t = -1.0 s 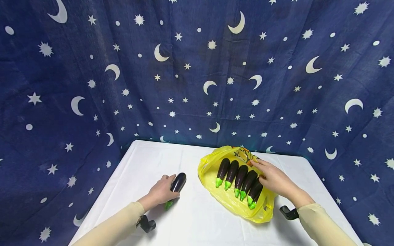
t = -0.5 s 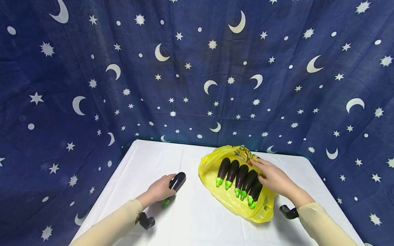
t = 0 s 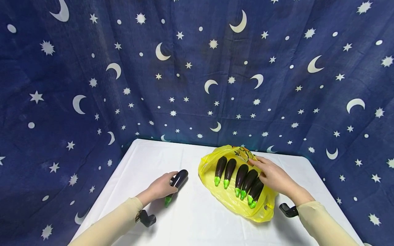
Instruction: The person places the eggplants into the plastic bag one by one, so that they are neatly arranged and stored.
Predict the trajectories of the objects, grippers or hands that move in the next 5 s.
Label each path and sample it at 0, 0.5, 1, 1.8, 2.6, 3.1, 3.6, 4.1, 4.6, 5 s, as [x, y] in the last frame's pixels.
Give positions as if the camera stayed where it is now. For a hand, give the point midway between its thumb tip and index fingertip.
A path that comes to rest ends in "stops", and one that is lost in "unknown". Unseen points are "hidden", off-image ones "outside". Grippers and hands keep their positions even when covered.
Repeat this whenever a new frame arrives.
dark purple eggplant with green stem: [177, 184] [184, 184] [198, 184] [212, 183] [219, 167] [214, 166] [211, 165] [213, 169] [215, 167] [216, 165]
left hand: [178, 183] [185, 182] [199, 183] [213, 180] [219, 164] [215, 160] [211, 161] [213, 166] [216, 164] [216, 161]

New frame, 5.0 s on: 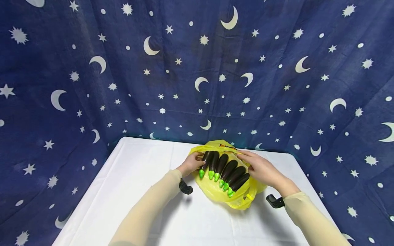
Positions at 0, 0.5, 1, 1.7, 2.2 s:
left hand: [206, 159] [204, 159] [205, 159] [201, 163] [193, 162]

